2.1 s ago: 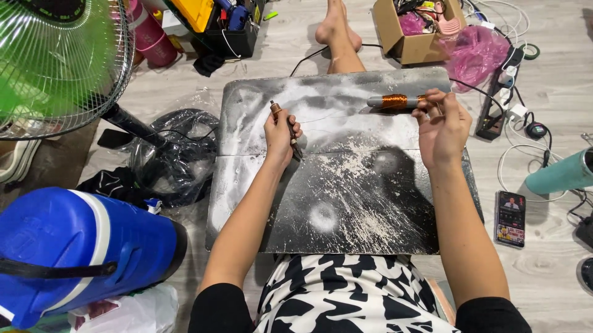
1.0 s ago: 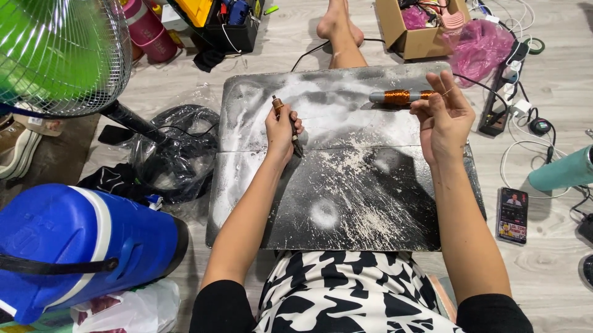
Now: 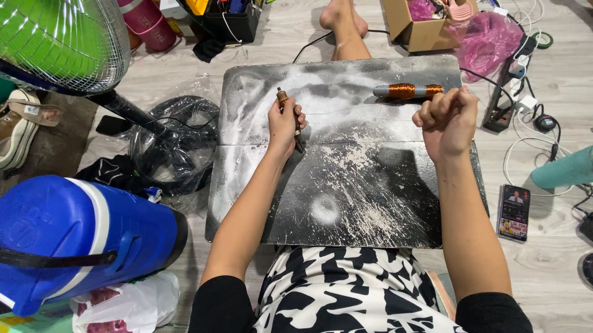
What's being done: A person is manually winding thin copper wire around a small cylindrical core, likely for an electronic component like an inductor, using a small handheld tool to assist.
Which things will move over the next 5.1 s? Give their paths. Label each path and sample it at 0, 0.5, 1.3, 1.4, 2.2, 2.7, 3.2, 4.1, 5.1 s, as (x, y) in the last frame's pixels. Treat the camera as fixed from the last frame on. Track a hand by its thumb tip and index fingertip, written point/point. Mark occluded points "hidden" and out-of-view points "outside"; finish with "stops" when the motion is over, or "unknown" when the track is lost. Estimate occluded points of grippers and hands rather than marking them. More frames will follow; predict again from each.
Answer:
right hand: (468, 86)/(450, 114) (451, 93)/(444, 76) (453, 90)/(441, 82) (463, 86)/(451, 104) (464, 83)/(451, 98) (445, 100)/(447, 60) (461, 86)/(445, 106) (456, 88)/(433, 69) (451, 89)/(446, 80)

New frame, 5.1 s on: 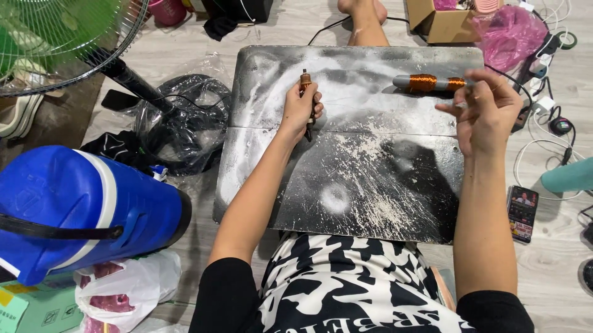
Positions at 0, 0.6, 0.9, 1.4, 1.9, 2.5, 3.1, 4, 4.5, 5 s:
small motor armature with copper windings: (308, 101) (296, 93) (278, 87) (261, 88) (262, 93) (358, 125) (354, 166) (354, 137) (356, 164) (364, 131)
left hand: (316, 85)/(315, 88) (307, 79)/(306, 82) (292, 74)/(291, 76) (276, 77)/(271, 85) (278, 90)/(277, 94) (373, 135)/(372, 138) (357, 184)/(345, 174) (355, 153)/(344, 149) (355, 180)/(339, 172) (370, 125)/(375, 134)
right hand: (478, 83)/(475, 74) (496, 172)/(496, 168) (501, 179)/(498, 172) (493, 176)/(489, 170) (493, 175)/(491, 160) (376, 151)/(376, 143) (375, 139)/(370, 137) (369, 164)/(366, 166) (376, 143)/(373, 141) (383, 135)/(383, 135)

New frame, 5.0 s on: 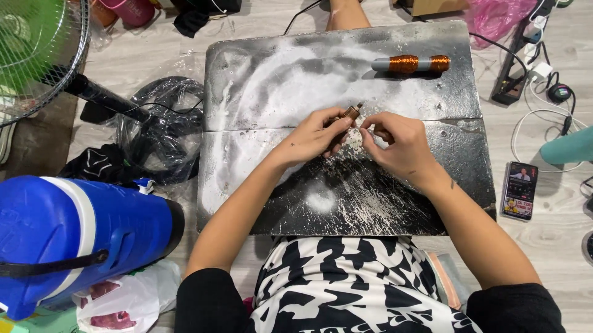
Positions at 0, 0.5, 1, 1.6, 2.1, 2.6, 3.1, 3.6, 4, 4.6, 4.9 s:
small motor armature with copper windings: (343, 125) (341, 123) (338, 122) (341, 130) (340, 134) (341, 136) (340, 134) (345, 139) (348, 141) (344, 138) (343, 150)
left hand: (348, 119)/(355, 127) (350, 123)/(355, 130) (352, 124)/(350, 130) (356, 133)/(355, 134) (358, 136)/(358, 137) (359, 139)/(360, 141) (357, 138)/(358, 141) (360, 145)/(362, 143) (364, 149)/(365, 145) (360, 145)/(362, 142) (363, 152)/(363, 145)
right hand: (363, 128)/(363, 128) (368, 133)/(367, 134) (371, 127)/(369, 128) (368, 134)/(371, 135) (369, 137)/(369, 139) (364, 139)/(366, 140) (370, 139)/(371, 138) (371, 141)/(371, 141) (369, 141)/(370, 140) (372, 141)/(372, 142) (380, 150)/(378, 150)

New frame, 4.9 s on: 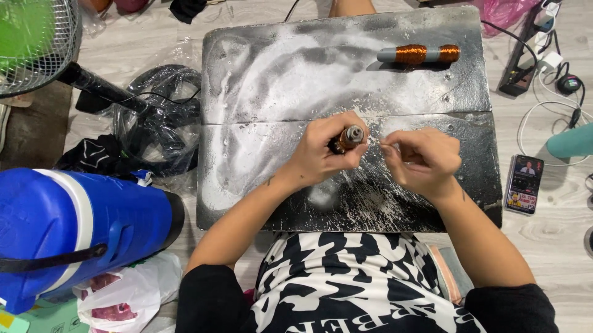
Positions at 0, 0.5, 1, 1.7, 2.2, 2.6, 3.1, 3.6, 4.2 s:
small motor armature with copper windings: (346, 141) (340, 161) (342, 181) (347, 183) (350, 180) (348, 178) (344, 174) (347, 166) (336, 155)
left hand: (366, 143)/(367, 136) (362, 172)/(368, 161) (362, 209)/(365, 183) (364, 207)/(368, 180) (362, 207)/(376, 173) (363, 200)/(374, 173) (361, 184)/(368, 171) (363, 178)/(369, 163) (356, 165)/(359, 155)
right hand: (385, 141)/(383, 141) (395, 155)/(388, 166) (396, 174)/(395, 187) (385, 179)/(388, 183) (378, 176)/(376, 182) (383, 170)/(382, 175) (384, 157)/(382, 164) (375, 166)/(370, 175) (372, 162)/(376, 168)

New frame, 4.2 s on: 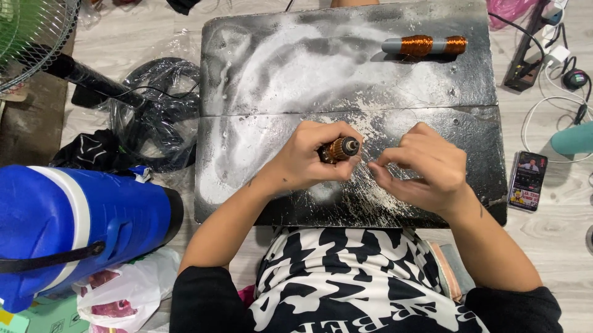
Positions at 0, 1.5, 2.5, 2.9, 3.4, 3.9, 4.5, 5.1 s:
small motor armature with copper windings: (337, 150) (345, 107) (337, 105) (336, 105) (330, 103) (335, 106) (331, 101) (330, 100)
left hand: (358, 161)/(361, 150) (366, 116)/(363, 118) (351, 108)/(355, 113) (349, 107)/(355, 111) (344, 103)/(347, 109) (348, 105)/(352, 112) (345, 101)/(346, 109) (343, 100)/(348, 105)
right hand: (374, 157)/(378, 163) (373, 106)/(379, 108) (356, 113)/(356, 99) (357, 112)/(361, 94) (360, 121)/(361, 100) (353, 113)/(349, 103) (367, 107)/(358, 91) (359, 116)/(347, 101)

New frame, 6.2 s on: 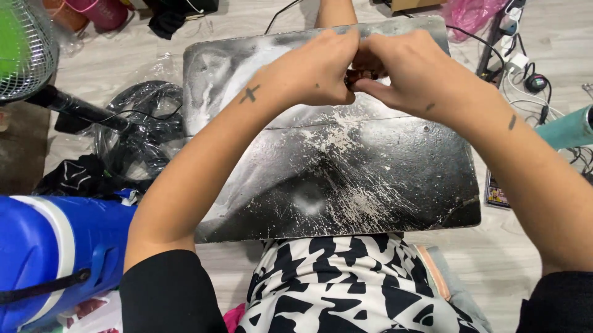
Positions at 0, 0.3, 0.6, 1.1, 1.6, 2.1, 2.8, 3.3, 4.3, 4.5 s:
small motor armature with copper windings: (358, 76) (363, 81) (367, 77) (363, 58) (373, 60) (371, 65) (355, 75) (358, 73) (360, 70) (356, 72)
left hand: (347, 92)/(345, 58) (346, 93)/(353, 53) (349, 88)/(360, 49) (355, 93)/(345, 93) (346, 84)/(347, 91) (334, 97)/(335, 93) (345, 105)/(337, 81) (350, 108)/(337, 88) (352, 107)/(339, 79) (351, 106)/(338, 83)
right hand: (364, 86)/(366, 62) (369, 95)/(363, 85) (363, 90)/(362, 85) (378, 82)/(366, 72) (372, 87)/(360, 73) (373, 87)/(364, 78) (356, 98)/(351, 81) (360, 97)/(360, 73) stops

